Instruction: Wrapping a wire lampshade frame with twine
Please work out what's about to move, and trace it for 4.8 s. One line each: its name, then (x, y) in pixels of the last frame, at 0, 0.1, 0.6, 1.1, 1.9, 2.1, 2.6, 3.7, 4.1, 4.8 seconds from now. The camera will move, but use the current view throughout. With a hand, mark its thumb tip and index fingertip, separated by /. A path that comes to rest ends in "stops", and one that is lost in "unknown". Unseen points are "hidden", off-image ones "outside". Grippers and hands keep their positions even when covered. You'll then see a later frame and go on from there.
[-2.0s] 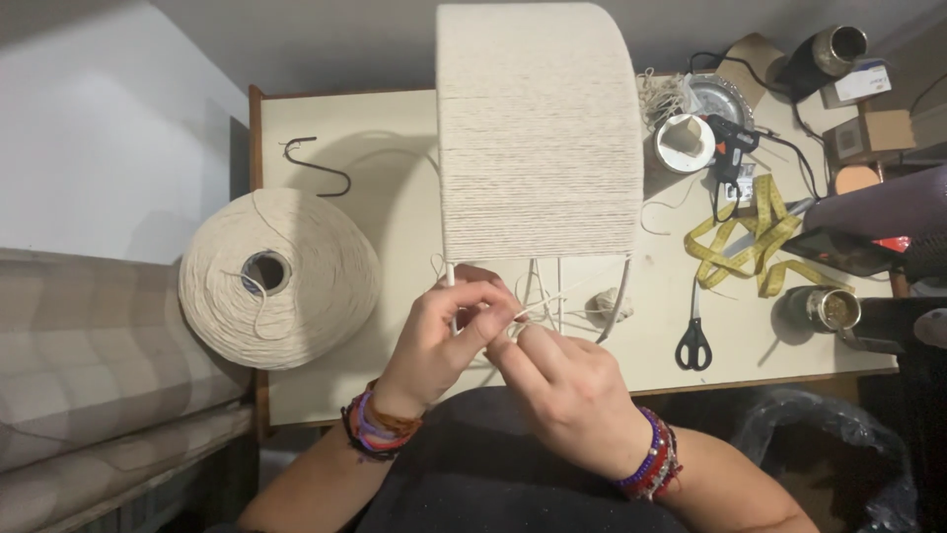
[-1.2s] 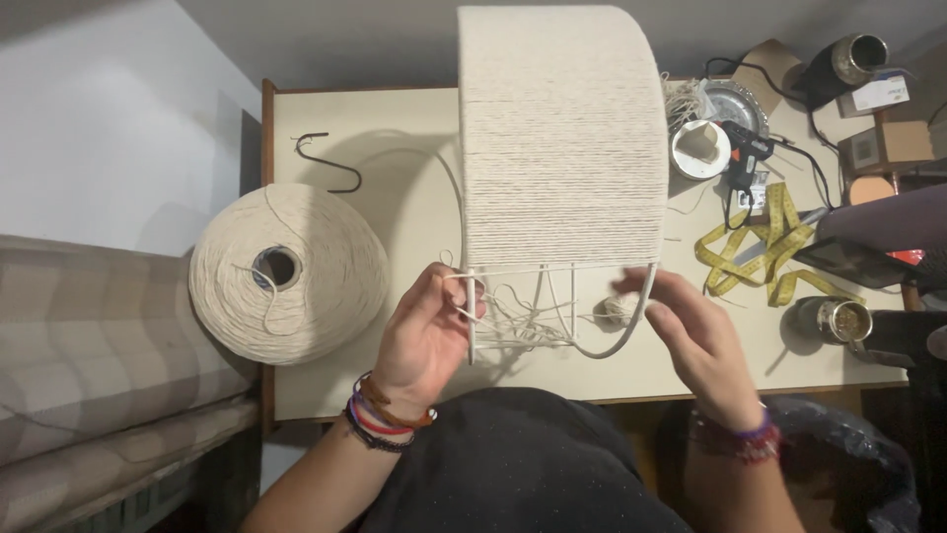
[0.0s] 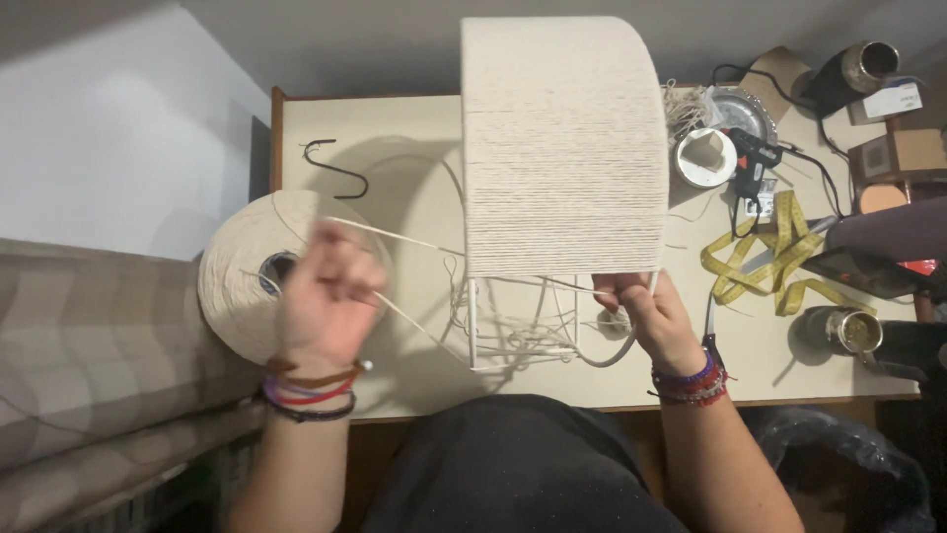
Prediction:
twine-wrapped wire lampshade frame: (562, 190) (564, 189) (564, 188) (560, 188) (557, 184) (557, 183) (537, 171) (537, 178) (533, 167) (537, 166)
loose length of twine: (407, 241) (389, 239) (531, 328) (534, 334) (555, 337) (562, 329) (558, 322) (522, 327) (524, 321) (520, 301)
left hand: (324, 231)/(334, 224) (284, 218)/(298, 218) (484, 303)/(446, 279) (482, 309)/(506, 341) (488, 301)/(484, 342) (497, 303)/(497, 344) (506, 306)/(503, 336) (487, 304)/(488, 333) (486, 300)/(484, 328) (474, 300)/(479, 314)
right hand: (618, 288)/(606, 310) (615, 286)/(607, 310) (694, 266)/(675, 298) (683, 273)/(664, 280) (686, 343)/(696, 368) (684, 320)/(702, 350) (662, 312)/(661, 247) (546, 340)/(542, 322) (562, 322)/(564, 320) (635, 267)/(603, 281)

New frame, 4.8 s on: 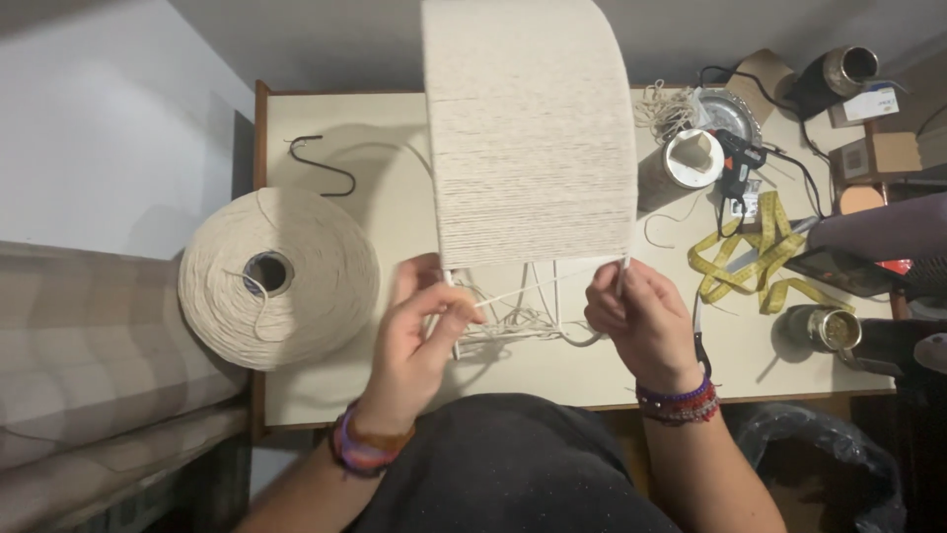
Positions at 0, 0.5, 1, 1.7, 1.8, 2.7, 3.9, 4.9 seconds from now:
twine-wrapped wire lampshade frame: (533, 172) (542, 188) (538, 187) (522, 186) stops
black binder clip: hidden hidden hidden hidden hidden (666, 251) (691, 291) (671, 289)
loose length of twine: (515, 308) (482, 312) (488, 320) (518, 325) stops
left hand: (469, 308)/(474, 322) (433, 329)/(430, 338) (444, 287)/(449, 293) (442, 292)/(444, 288) (440, 290)/(441, 298) (443, 295)/(449, 294) stops
right hand: (630, 273)/(597, 286) (639, 296)/(615, 317) (634, 293)/(609, 314) (606, 281)/(604, 280) (591, 275)/(592, 279) (665, 263)/(667, 273) (677, 303)/(664, 275) (654, 302)/(642, 272)

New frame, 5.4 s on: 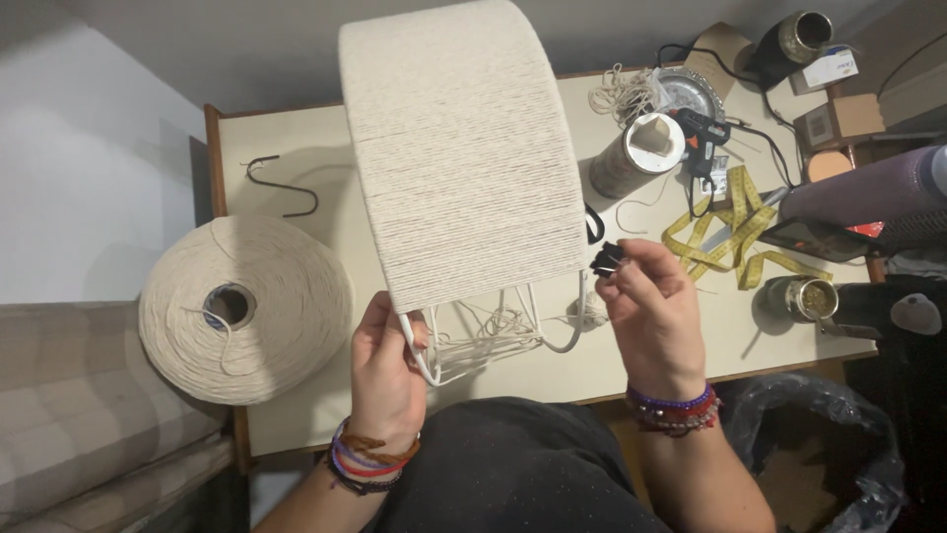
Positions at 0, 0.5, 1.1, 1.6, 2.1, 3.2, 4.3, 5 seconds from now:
twine-wrapped wire lampshade frame: (466, 192) (467, 190) (477, 181) (464, 191) (454, 157) stops
small ball of twine: (587, 311) (587, 311) (587, 311) (587, 311) (554, 374) (381, 462) (569, 286) (607, 336)
black binder clip: (607, 261) (589, 266) (553, 151) stops
loose length of twine: (488, 329) (488, 329) (488, 329) (488, 329) (452, 329) (440, 363) (458, 320) (458, 320)
left hand: (402, 306)/(408, 308) (404, 304)/(408, 307) (404, 295)/(412, 300) (421, 335)/(410, 346) (475, 370)/(453, 377) (351, 404)/(367, 376) (547, 299)/(618, 274) (394, 283)/(444, 275)
right hand: (623, 271)/(625, 244) (603, 272)/(609, 244) (581, 288)/(567, 280) (603, 295)/(610, 274) (561, 385)/(538, 359) (410, 468)/(381, 429) (605, 288)/(569, 246) (595, 330)/(593, 310)

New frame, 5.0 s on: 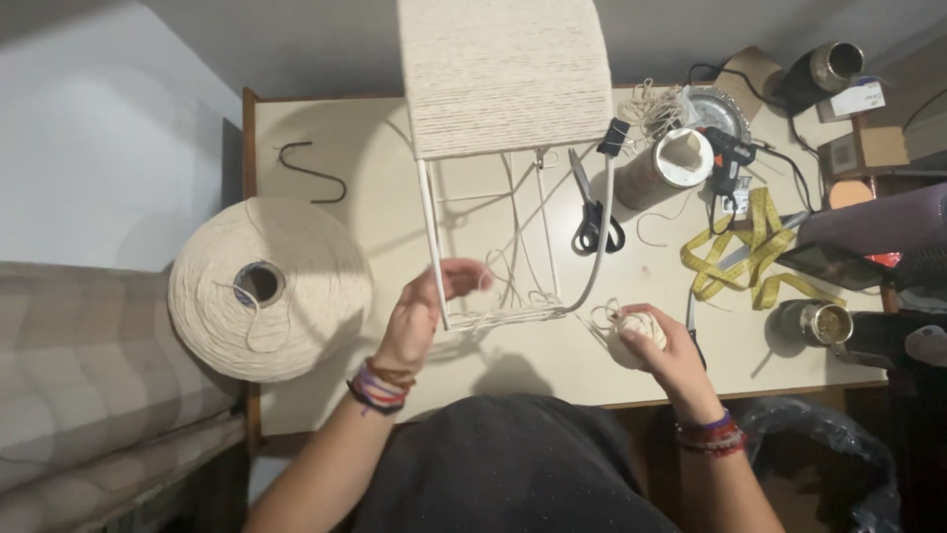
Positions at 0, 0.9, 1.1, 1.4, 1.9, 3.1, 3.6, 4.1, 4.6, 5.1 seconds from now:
small ball of twine: (638, 338) (645, 390) (621, 386) (620, 365) (606, 364) (576, 381) (409, 414) (447, 221) (624, 208) (672, 271)
loose length of twine: (506, 296) (522, 410) (526, 452) (461, 396) (491, 382) (435, 458) (367, 399) (510, 310) (641, 228) (662, 284)
left hand: (433, 271)/(480, 267) (512, 415)/(512, 401) (463, 407)/(468, 379) (362, 394)/(353, 392) (501, 382)/(492, 353) (433, 437)/(439, 441) (394, 431)/(406, 366) (457, 241)/(462, 206) (620, 209)/(642, 198) (507, 230)/(528, 219)
right hand: (620, 333)/(618, 315) (645, 402)/(602, 372) (608, 394)/(582, 376) (599, 362)/(585, 347) (589, 367)/(568, 341) (559, 384)/(536, 367) (406, 449)/(386, 403) (669, 292)/(665, 285) (673, 196)/(596, 182) (664, 275)/(673, 245)

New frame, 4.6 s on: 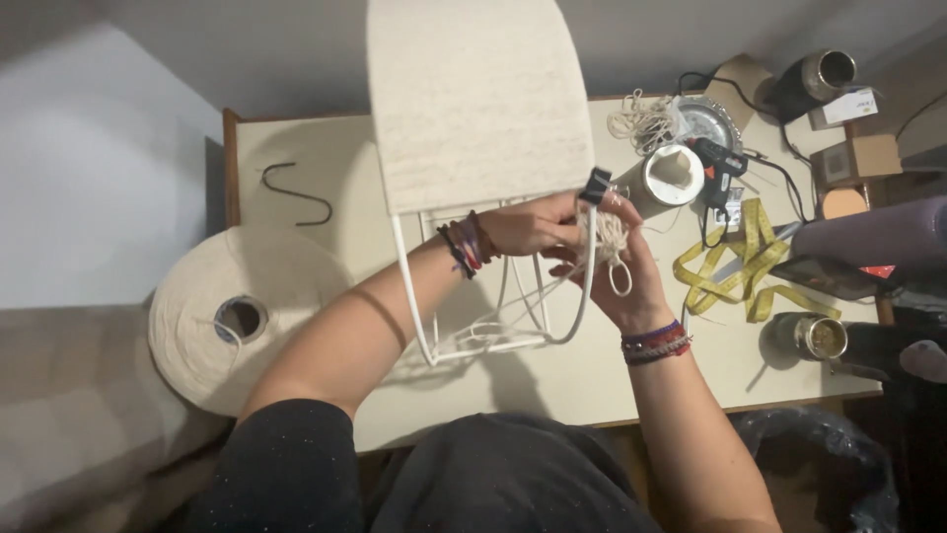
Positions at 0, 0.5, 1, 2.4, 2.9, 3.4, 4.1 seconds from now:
small ball of twine: (605, 234) (658, 291) (592, 480) (410, 271) (522, 317) (637, 364) (640, 383)
loose length of twine: (617, 269) (644, 316) (585, 508) hidden hidden (611, 368) (580, 399)
left hand: (601, 237)/(623, 225) (488, 256)/(510, 244) (532, 458)/(540, 396) (442, 291)/(430, 245) (549, 220)/(556, 219) (392, 317)/(394, 306) (430, 485)/(432, 473)
right hand: (656, 221)/(578, 205) (650, 296)/(659, 264) (602, 521)/(557, 453) (607, 382)/(592, 376) (591, 234)/(583, 185) (640, 395)/(626, 329) (632, 426)/(623, 339)

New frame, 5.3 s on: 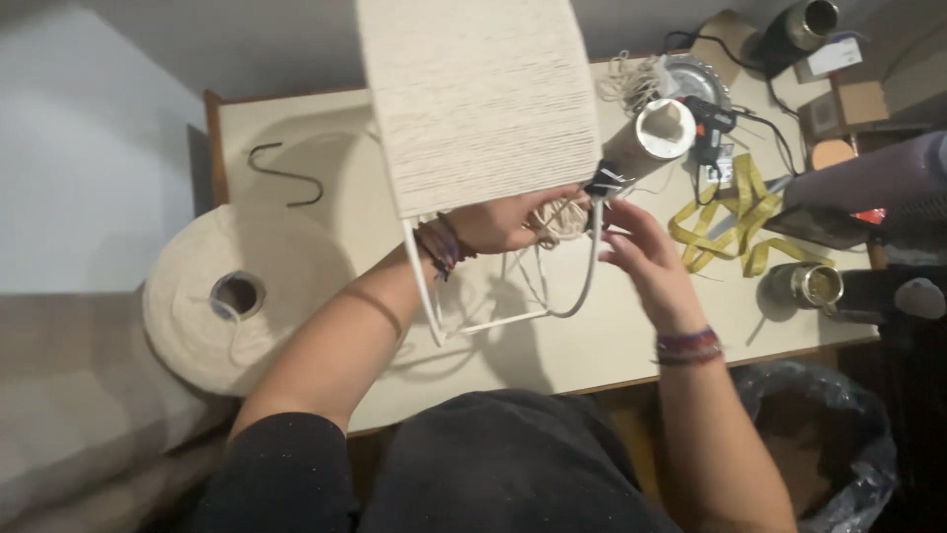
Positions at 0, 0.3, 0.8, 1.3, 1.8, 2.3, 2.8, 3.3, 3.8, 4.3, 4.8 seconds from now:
small ball of twine: (561, 216) (588, 226) (674, 317) (632, 377) (672, 293) (668, 299) (664, 290) (663, 296) (698, 258) (653, 255) hidden
loose length of twine: (564, 251) (558, 232) (657, 337) (612, 378) (645, 297) (699, 308) (681, 311) (663, 314) (645, 317) (604, 314) (604, 314)
left hand: (553, 235)/(574, 187) (578, 244)/(597, 191) (377, 321)/(388, 325) (589, 341)/(620, 325) (627, 394)/(607, 382) (687, 326)/(690, 270) (664, 320)/(660, 262) (653, 319)/(657, 269) (635, 317)/(649, 291) (670, 336)/(686, 311) (591, 244)/(570, 209)
right hand: (611, 236)/(613, 198) (576, 232)/(580, 195) (699, 315)/(649, 288) (651, 380)/(616, 334) (693, 271)/(662, 278) (701, 263)/(640, 296) (688, 302)/(682, 275) (686, 308)/(685, 294) (718, 258)/(713, 248) (670, 256)/(682, 242) (643, 228)/(619, 215)

